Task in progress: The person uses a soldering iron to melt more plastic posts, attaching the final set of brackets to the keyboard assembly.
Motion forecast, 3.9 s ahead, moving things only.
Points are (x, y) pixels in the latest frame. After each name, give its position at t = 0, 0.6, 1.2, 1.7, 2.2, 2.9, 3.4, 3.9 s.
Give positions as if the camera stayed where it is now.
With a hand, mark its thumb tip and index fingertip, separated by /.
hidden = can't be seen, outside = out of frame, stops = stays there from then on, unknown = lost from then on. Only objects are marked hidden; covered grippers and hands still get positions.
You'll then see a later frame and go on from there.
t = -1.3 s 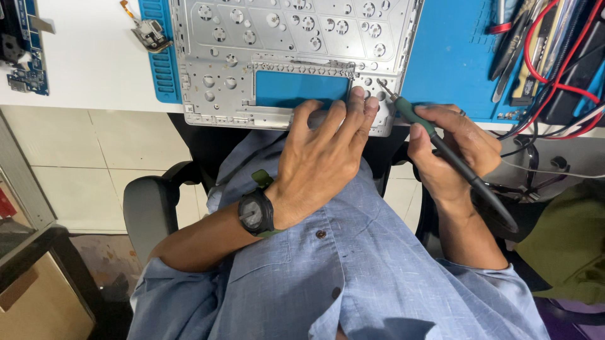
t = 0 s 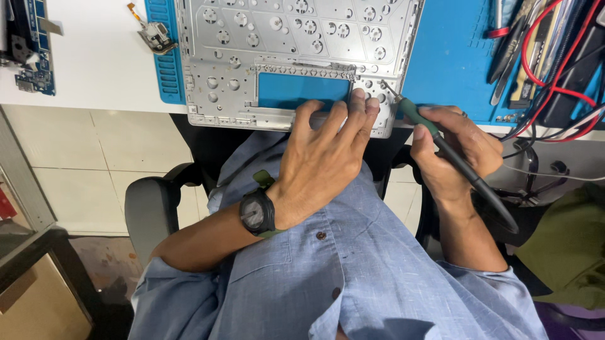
green and black soldering iron: (444, 148) (443, 150) (451, 155) (448, 151) (459, 148) (470, 147) (456, 151) (447, 153)
left hand: (357, 128)/(374, 99) (357, 127)/(374, 98) (359, 126)/(374, 97) (358, 130)/(386, 96) stops
right hand: (418, 124)/(426, 113) (415, 127)/(426, 116) (425, 128)/(435, 118) (423, 130)/(430, 119) (431, 122)/(436, 112) (446, 120)/(448, 110) (427, 123)/(431, 114) (416, 132)/(422, 124)

